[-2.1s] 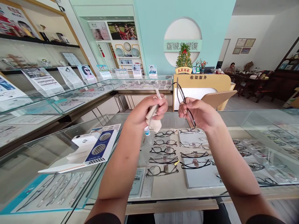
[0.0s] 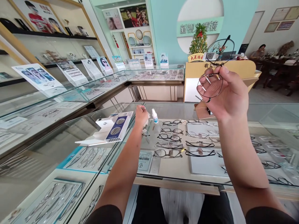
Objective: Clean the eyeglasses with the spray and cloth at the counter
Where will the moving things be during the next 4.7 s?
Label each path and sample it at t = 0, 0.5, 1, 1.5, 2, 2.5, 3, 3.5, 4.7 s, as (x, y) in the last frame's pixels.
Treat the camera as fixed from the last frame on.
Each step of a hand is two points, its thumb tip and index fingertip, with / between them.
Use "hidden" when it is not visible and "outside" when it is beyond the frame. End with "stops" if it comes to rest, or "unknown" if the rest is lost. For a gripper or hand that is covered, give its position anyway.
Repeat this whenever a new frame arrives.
thin round metal-frame eyeglasses: (215, 68) (192, 82) (187, 112) (177, 119) (175, 120) (182, 115) (183, 115) (185, 113) (186, 114)
small white spray bottle with blue label: (155, 116) (153, 115) (156, 117) (162, 120) (166, 121) (172, 125) (173, 125) (147, 108) (138, 115)
left hand: (147, 105)/(147, 105) (157, 116)/(155, 114) (162, 108)/(166, 115) (164, 110)/(169, 124) (170, 115)/(172, 124) (178, 123)/(174, 131) (178, 124)/(174, 131) (152, 106)/(153, 108) (157, 117)/(154, 117)
right hand: (217, 67)/(213, 75) (196, 81)/(200, 89) (185, 113)/(189, 116) (177, 120)/(179, 124) (177, 121)/(179, 124) (184, 116)/(186, 117) (184, 115)/(186, 117) (187, 114)/(189, 115) (188, 113)/(190, 115)

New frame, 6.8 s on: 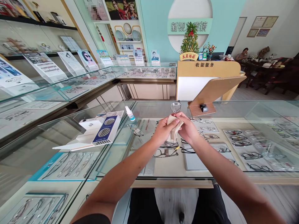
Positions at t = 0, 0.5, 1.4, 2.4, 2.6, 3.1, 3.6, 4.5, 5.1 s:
thin round metal-frame eyeglasses: (176, 113) (177, 113) (174, 116) (172, 118) (170, 121) (173, 119) (173, 118) (173, 121) (179, 112)
beige cleaning cloth: (174, 127) (170, 124) (167, 120) (169, 119) (166, 121) (170, 121) stops
left hand: (180, 119)/(179, 121) (172, 112)/(176, 116) (166, 109)/(168, 115) (174, 117)/(171, 115) (171, 113)/(169, 118) (175, 119)/(171, 116) (171, 115)/(171, 114) (173, 118)/(170, 116) (166, 110)/(169, 113)
right hand: (176, 115)/(178, 118) (179, 112)/(181, 115) (177, 116)/(179, 118) (172, 121)/(173, 122) (169, 125)/(168, 125) (174, 122)/(175, 123) (175, 121)/(175, 121) (173, 123)/(172, 124) (181, 112)/(182, 115)

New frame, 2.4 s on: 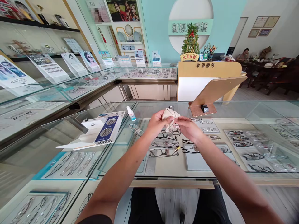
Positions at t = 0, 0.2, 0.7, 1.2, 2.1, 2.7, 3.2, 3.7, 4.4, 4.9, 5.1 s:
thin round metal-frame eyeglasses: (173, 118) (171, 121) (174, 119) (174, 118) (173, 121) (180, 112) (179, 111) (178, 112) (178, 113) (181, 109) (181, 84)
beige cleaning cloth: (170, 118) (168, 120) (170, 120) (170, 120) (169, 123) (169, 121) (176, 126) (173, 126) (162, 119) (163, 115) (156, 95)
left hand: (175, 117)/(172, 115) (172, 113)/(169, 118) (176, 119)/(172, 116) (172, 115)/(172, 114) (174, 118)/(171, 116) (167, 110)/(170, 113) (180, 122)/(180, 121) (175, 115)/(175, 122) (175, 119)/(165, 105) (177, 112)/(169, 97) (175, 90)/(158, 67)
right hand: (173, 121)/(174, 122) (170, 124)/(169, 125) (175, 122)/(176, 123) (176, 121)/(176, 121) (174, 123)/(172, 124) (182, 112)/(183, 115) (181, 112)/(181, 115) (178, 115)/(179, 117) (183, 114)/(183, 118) (185, 108)/(185, 114) (196, 91)/(201, 75)

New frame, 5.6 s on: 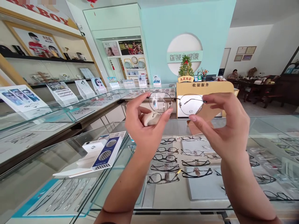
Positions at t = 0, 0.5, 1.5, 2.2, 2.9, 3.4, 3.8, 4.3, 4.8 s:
beige cleaning cloth: (151, 119) (151, 117) (151, 115) (151, 114) (151, 117) (153, 116) (152, 111) (154, 114) (156, 117)
left hand: (170, 109)/(148, 94) (171, 110)/(153, 95) (169, 108)/(153, 93) (169, 107)/(153, 93) (170, 110)/(151, 95) (171, 110)/(155, 95) (166, 105)/(153, 90) (169, 108)/(153, 93) (172, 111)/(155, 96)
right hand: (189, 117)/(200, 99) (190, 113)/(201, 95) (191, 111)/(200, 92) (191, 110)/(200, 89) (190, 111)/(197, 93) (189, 111)/(196, 94) (192, 109)/(196, 94) (202, 100)/(198, 96) (201, 98)/(197, 96)

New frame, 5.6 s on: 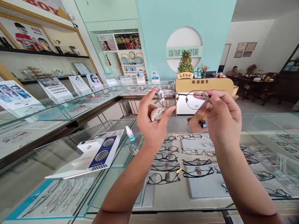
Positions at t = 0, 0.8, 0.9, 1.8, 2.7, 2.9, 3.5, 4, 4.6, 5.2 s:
thin round metal-frame eyeglasses: (182, 98) (180, 98) (179, 98) (197, 103) (191, 140) (190, 140) (190, 141) (192, 144) stops
gray thick-frame eyeglasses: hidden hidden hidden hidden hidden hidden hidden (201, 140) (172, 97) (159, 103)
beige cleaning cloth: (157, 114) (154, 115) (153, 114) (169, 124) (166, 119) (168, 119) (166, 119) (161, 114) (148, 113) (157, 131)
left hand: (175, 107)/(155, 90) (172, 108)/(150, 85) (171, 106)/(150, 85) (176, 100)/(175, 108) (175, 99)/(172, 110) (175, 99)/(173, 111) (178, 101)/(172, 112) (171, 112)/(176, 113) (163, 107)/(164, 112) (169, 106)/(165, 115)
right hand: (212, 96)/(204, 95) (205, 98)/(197, 98) (207, 96)/(197, 95) (194, 108)/(189, 108) (195, 143)/(196, 145) (196, 143)/(196, 147) (195, 139)/(195, 142) (192, 139)/(191, 137) (178, 109)/(171, 105) (173, 121)/(161, 109)

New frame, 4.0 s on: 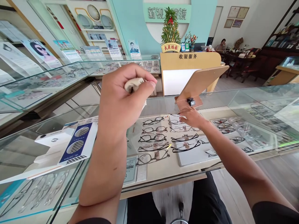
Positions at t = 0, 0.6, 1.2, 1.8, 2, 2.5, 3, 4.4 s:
gray thick-frame eyeglasses: (188, 118) (147, 58) (127, 66) (155, 84) (156, 87) (167, 85) (173, 72) (167, 63)
beige cleaning cloth: (135, 87) (108, 82) (133, 111) (139, 91) (138, 90) (122, 80) (103, 76) (129, 118)
left hand: (149, 84)/(156, 84) (133, 72)/(136, 80) (145, 75)/(141, 88) (155, 88)/(155, 93) (155, 89)/(157, 94) (132, 76)/(135, 78) (117, 67)/(121, 64) (130, 114)/(128, 107)
right hand: (180, 118)/(178, 116) (159, 78)/(148, 72) (152, 94)/(127, 73) (156, 80)/(157, 86) (158, 81)/(159, 87) (168, 80)/(169, 86) (174, 67)/(179, 75) (170, 57)/(173, 69)

